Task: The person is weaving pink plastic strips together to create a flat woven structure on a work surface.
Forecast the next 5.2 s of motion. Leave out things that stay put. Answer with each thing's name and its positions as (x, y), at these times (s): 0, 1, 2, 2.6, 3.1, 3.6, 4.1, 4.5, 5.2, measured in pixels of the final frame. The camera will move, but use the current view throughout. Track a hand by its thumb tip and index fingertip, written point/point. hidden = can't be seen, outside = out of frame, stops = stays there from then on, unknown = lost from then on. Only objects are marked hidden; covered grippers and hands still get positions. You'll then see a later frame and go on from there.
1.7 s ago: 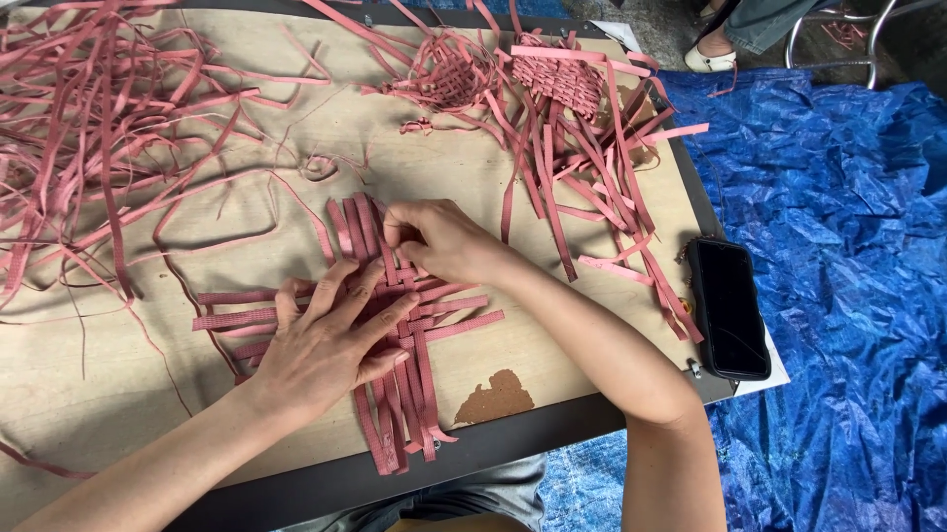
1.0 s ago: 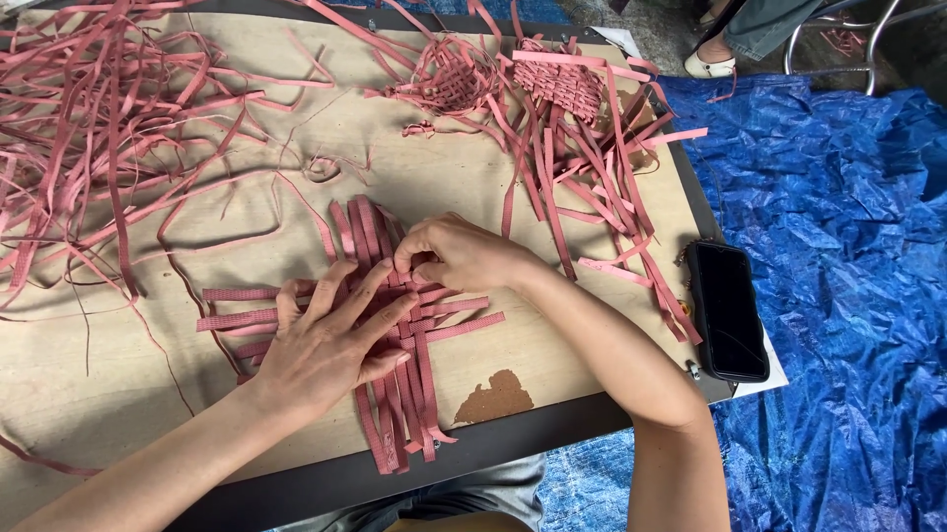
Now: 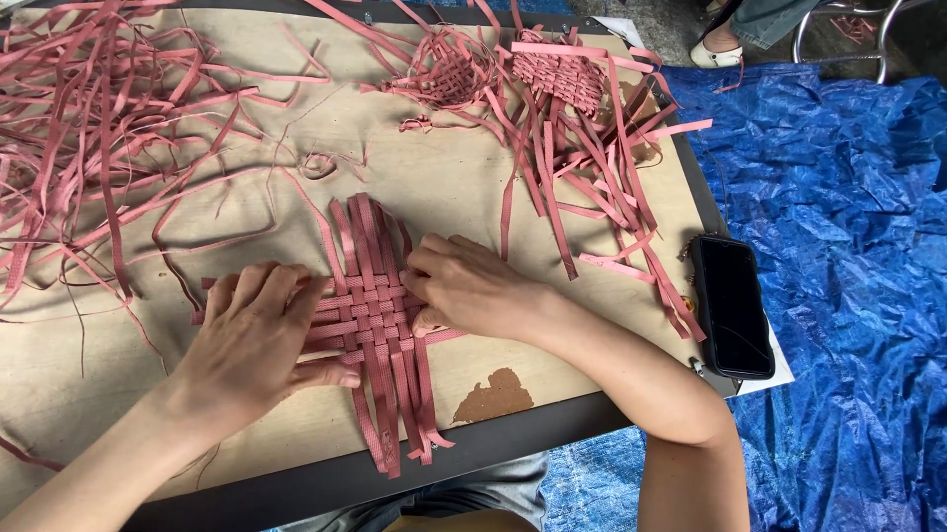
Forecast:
left hand: (357, 384)/(319, 286) (343, 373)/(332, 290) (336, 376)/(333, 287) (351, 368)/(336, 294) (354, 369)/(334, 295) (357, 374)/(343, 292) (361, 343)/(345, 287) (412, 357)/(418, 287) (415, 357)/(425, 294)
right hand: (423, 329)/(424, 294) (428, 344)/(427, 296) (428, 335)/(418, 294) (427, 339)/(424, 297) (423, 345)/(413, 294) (420, 336)/(410, 302) (425, 341)/(417, 307) (423, 342)/(422, 309) (436, 276)/(430, 263)

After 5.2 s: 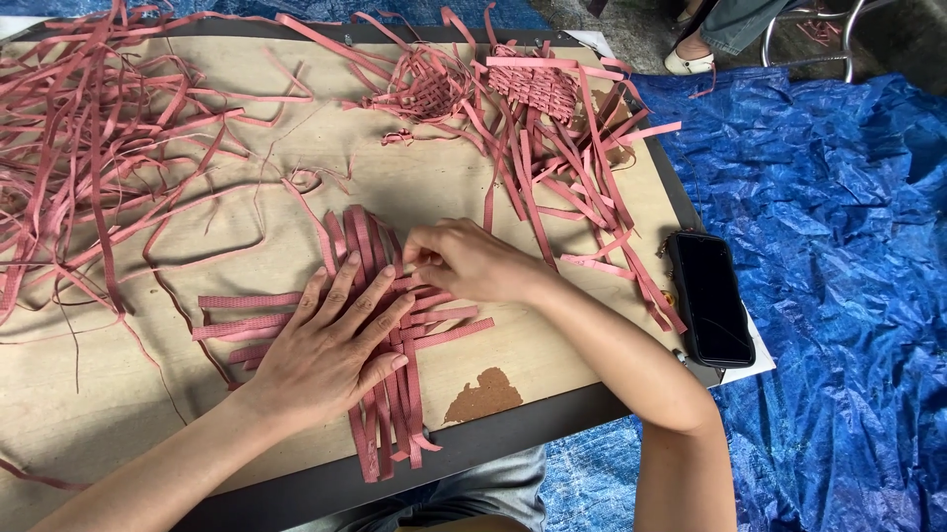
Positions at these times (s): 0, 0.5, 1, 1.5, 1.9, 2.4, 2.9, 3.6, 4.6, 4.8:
curved pink plastic strip: (491, 191) (491, 191) (491, 191) (491, 191) (491, 191) (491, 191) (491, 191) (491, 191) (512, 191) (546, 171)
left hand: (403, 360)/(411, 297) (401, 361)/(411, 292) (403, 359)/(410, 293) (401, 360)/(406, 293) (404, 361)/(404, 290) (400, 359)/(401, 298) (402, 361)/(394, 286) (406, 388)/(411, 317) stops
right hand: (420, 280)/(414, 267) (400, 271)/(389, 262) (407, 298)/(403, 273) (421, 346)/(410, 305) (415, 350)/(406, 295) (418, 350)/(405, 282) (424, 352)/(413, 298) (423, 357)/(398, 280) (511, 197)/(503, 200) (538, 167)/(539, 171)

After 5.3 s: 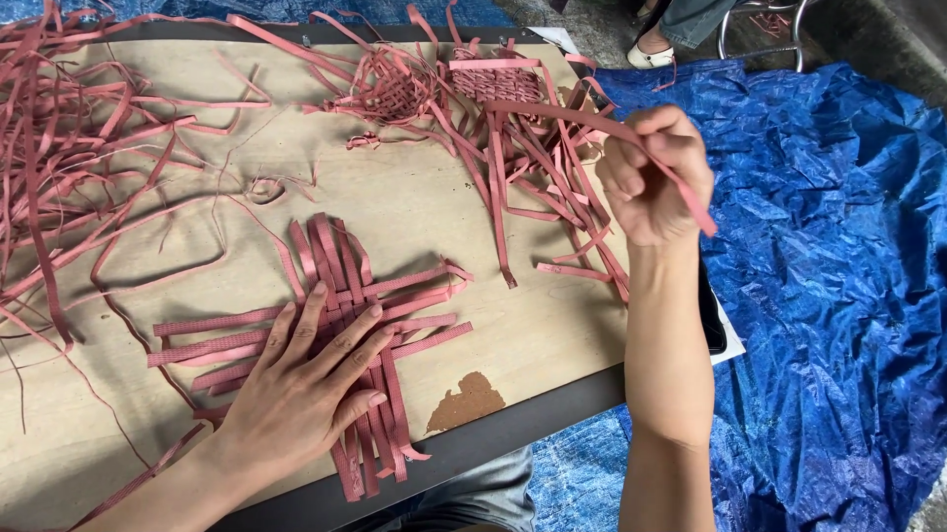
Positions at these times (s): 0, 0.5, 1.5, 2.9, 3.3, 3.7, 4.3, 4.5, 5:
curved pink plastic strip: (621, 133) (559, 193) (507, 215) stops
long pink plastic strip: (496, 211) (496, 211) (508, 227) (460, 240) stops
pink plastic strip with pale end: hidden hidden hidden hidden hidden hidden (604, 237) (612, 243) (648, 218)
right hand: (650, 141)/(646, 138) (575, 204)/(561, 195) (511, 243)/(512, 246) (586, 248)/(560, 243) (632, 221)/(619, 230) (625, 242)/(630, 215) (601, 256)/(620, 252) (614, 254)/(625, 256) (648, 214)/(642, 226)

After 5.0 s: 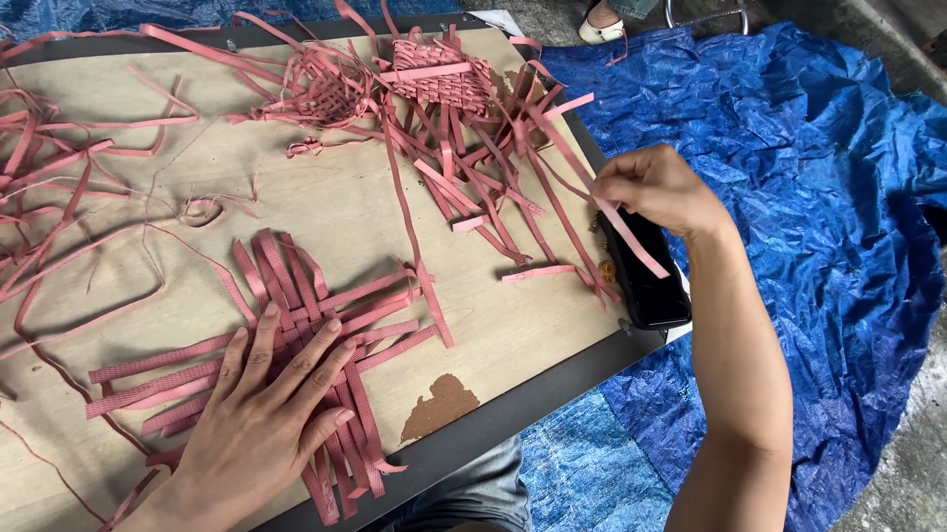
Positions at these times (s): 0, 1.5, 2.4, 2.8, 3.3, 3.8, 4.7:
long pink plastic strip: (413, 242) (413, 242) (451, 225) (513, 139) (520, 198) (518, 207) (518, 207)
pink plastic strip with pale end: (599, 197) (372, 248) hidden hidden hidden (402, 280) (377, 304)
left hand: (349, 415)/(354, 344) (340, 414)/(342, 343) (339, 418)/(340, 346) (339, 415)/(343, 344) (338, 417)/(342, 345) (339, 415)/(342, 347) (345, 417)/(335, 337)
right hand: (599, 193)/(594, 205) (414, 271)/(407, 267) (455, 221)/(431, 227) (544, 159)/(521, 167) (521, 207)/(509, 220) (402, 305)/(382, 293) (376, 323)/(365, 315)

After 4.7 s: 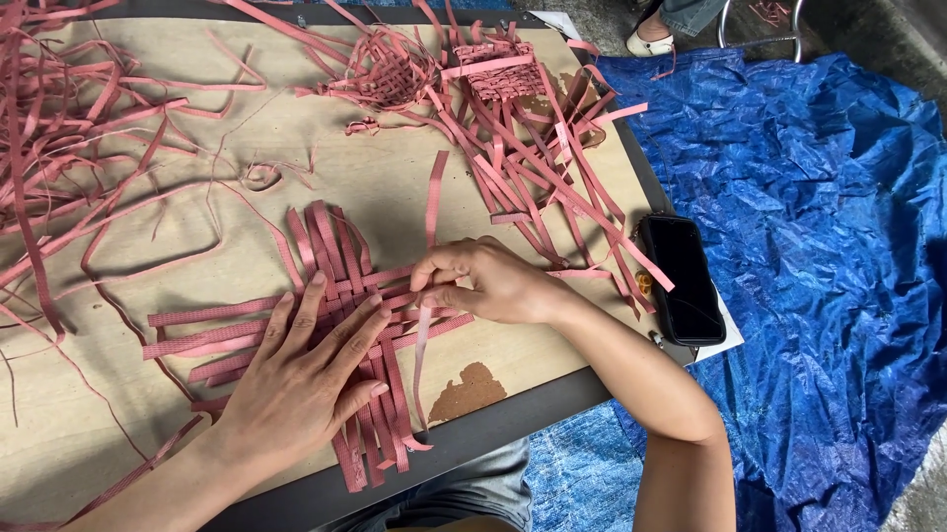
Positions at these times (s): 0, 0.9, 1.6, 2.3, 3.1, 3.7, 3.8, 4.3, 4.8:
pink plastic strip with pale end: (428, 284) (422, 278) (421, 288) (438, 286) (409, 278) (435, 264) (438, 252) (432, 250) (436, 258)
right hand: (425, 302)/(415, 293) (432, 311)/(418, 310) (438, 328)/(423, 313) (442, 311)/(446, 310) (416, 303)/(390, 280) (438, 281)/(424, 263) (436, 264)/(424, 244) (441, 260)/(405, 211) (451, 252)/(433, 253)

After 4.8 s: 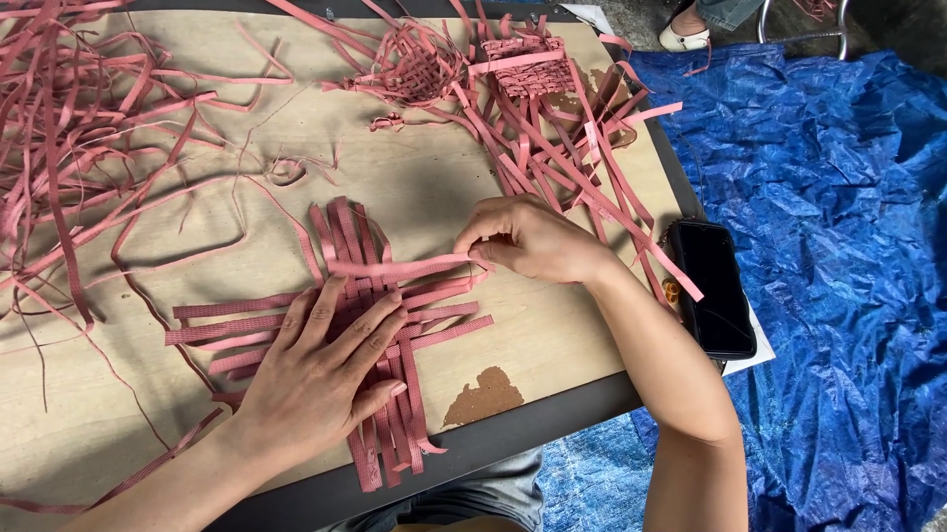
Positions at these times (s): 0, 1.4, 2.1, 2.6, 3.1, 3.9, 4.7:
pink plastic strip with pale end: (456, 260) (392, 150) (403, 156) (430, 251) (446, 273) (460, 275) (466, 275)
right hand: (471, 254)/(452, 255) (414, 208)/(417, 206) (434, 199)/(434, 197) (437, 256)/(431, 252) (451, 271)/(442, 276) (469, 277)/(462, 283) (465, 299)/(472, 293)

